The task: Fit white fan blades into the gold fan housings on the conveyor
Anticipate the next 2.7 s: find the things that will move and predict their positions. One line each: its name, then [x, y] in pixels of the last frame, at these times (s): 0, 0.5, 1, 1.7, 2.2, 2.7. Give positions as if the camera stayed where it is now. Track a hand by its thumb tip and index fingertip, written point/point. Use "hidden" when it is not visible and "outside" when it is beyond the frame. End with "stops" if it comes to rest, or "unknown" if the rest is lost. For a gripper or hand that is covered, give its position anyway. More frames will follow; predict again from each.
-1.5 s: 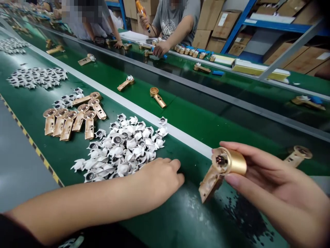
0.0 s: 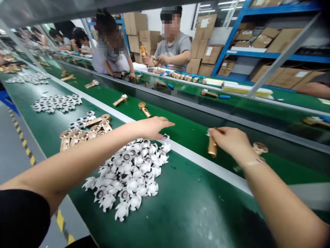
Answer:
gold fan housing: [212, 143] [167, 117] stops
gold fan housing: [256, 151] [256, 151] [256, 151] [256, 151] [256, 151] [203, 137]
white fan blade: hidden [174, 141] [195, 196] [191, 198] [183, 178] [179, 167]
left hand: [162, 139]/[172, 127] [174, 144]/[176, 135] [206, 218]/[206, 190] [202, 227]/[197, 195] [193, 195]/[189, 174] [179, 179]/[182, 161]
right hand: [209, 131]/[211, 136] [240, 222]/[232, 220] [227, 210]/[225, 217] [203, 203]/[198, 202] [211, 150]/[212, 140] [199, 145]/[203, 152]

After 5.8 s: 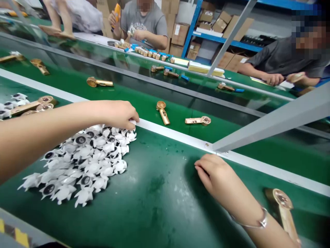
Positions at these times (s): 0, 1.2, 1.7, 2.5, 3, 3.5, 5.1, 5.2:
gold fan housing: [199, 121] [199, 121] [172, 115] [166, 160] [174, 167] [176, 166] [166, 93] [166, 93]
white fan blade: hidden [152, 162] [131, 142] [133, 145] [138, 154] [141, 156] hidden hidden
right hand: [199, 166]/[197, 171] [164, 168]/[156, 169] [177, 114]/[173, 108] [147, 166]/[151, 139] [144, 171]/[150, 144] [143, 163]/[151, 145] [201, 187]/[199, 182] [200, 189]/[198, 183]

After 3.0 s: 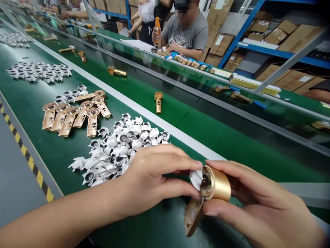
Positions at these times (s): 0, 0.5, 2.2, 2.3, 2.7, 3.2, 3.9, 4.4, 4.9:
gold fan housing: [207, 194] [204, 191] [199, 102] stops
white fan blade: hidden hidden hidden [130, 220] outside [172, 233] [172, 234] [156, 237] [63, 200]
left hand: [201, 198]/[207, 172] [191, 183]/[197, 169] unknown
right hand: [202, 204]/[209, 169] [197, 190]/[202, 167] [254, 242]/[248, 232] [250, 243]/[245, 232] [243, 233]/[245, 243] [223, 238]/[215, 227] outside/[210, 241] [169, 236]/[164, 243] [94, 148]/[97, 139]

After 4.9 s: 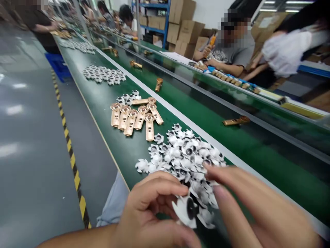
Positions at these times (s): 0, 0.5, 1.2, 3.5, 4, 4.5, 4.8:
gold fan housing: [150, 127] [153, 117] [207, 178] [220, 126] stops
white fan blade: [186, 209] [97, 158] [180, 178] hidden hidden hidden hidden
left hand: outside/[185, 194] [106, 166]/[100, 147] [186, 194]/[184, 167] unknown
right hand: [196, 161]/[189, 150] [151, 125]/[155, 122] [194, 204]/[190, 173] outside outside outside outside

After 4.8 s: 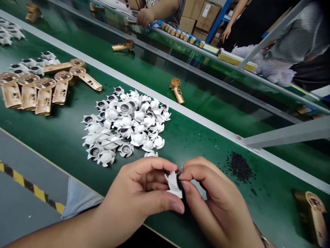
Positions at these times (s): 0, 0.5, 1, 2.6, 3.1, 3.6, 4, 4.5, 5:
gold fan housing: [87, 78] [87, 78] [88, 78] [190, 86] [171, 90] stops
white fan blade: [174, 184] [42, 174] outside [184, 77] hidden hidden hidden hidden hidden
white fan blade: hidden hidden hidden hidden hidden hidden [165, 182] [190, 186] [120, 157]
left hand: [184, 207]/[177, 172] [62, 198]/[34, 158] outside [125, 77]/[113, 72] unknown
right hand: [187, 181]/[182, 183] [106, 156]/[88, 148] [68, 71]/[80, 71] [197, 106]/[196, 95] [235, 147]/[230, 147] [230, 173]/[224, 173] [221, 175]/[218, 181] [204, 181]/[200, 188] [149, 173]/[124, 161]

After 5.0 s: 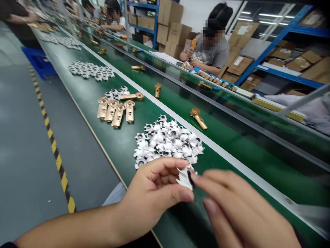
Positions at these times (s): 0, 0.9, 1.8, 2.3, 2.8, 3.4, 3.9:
gold fan housing: [132, 96] [131, 101] [196, 183] [211, 193] [200, 179] [240, 138] [236, 135]
white fan blade: [186, 177] [86, 127] [176, 171] [192, 187] [193, 175] hidden hidden
left hand: [193, 194]/[187, 166] [83, 123]/[94, 122] [178, 194]/[191, 158] [190, 195]/[211, 180] [195, 189]/[193, 161] [183, 190]/[190, 185] unknown
right hand: [203, 198]/[188, 181] [135, 100]/[137, 95] [197, 200]/[195, 163] [221, 219]/[211, 172] [206, 199]/[194, 163] [250, 158]/[250, 159] [271, 228]/[260, 226]

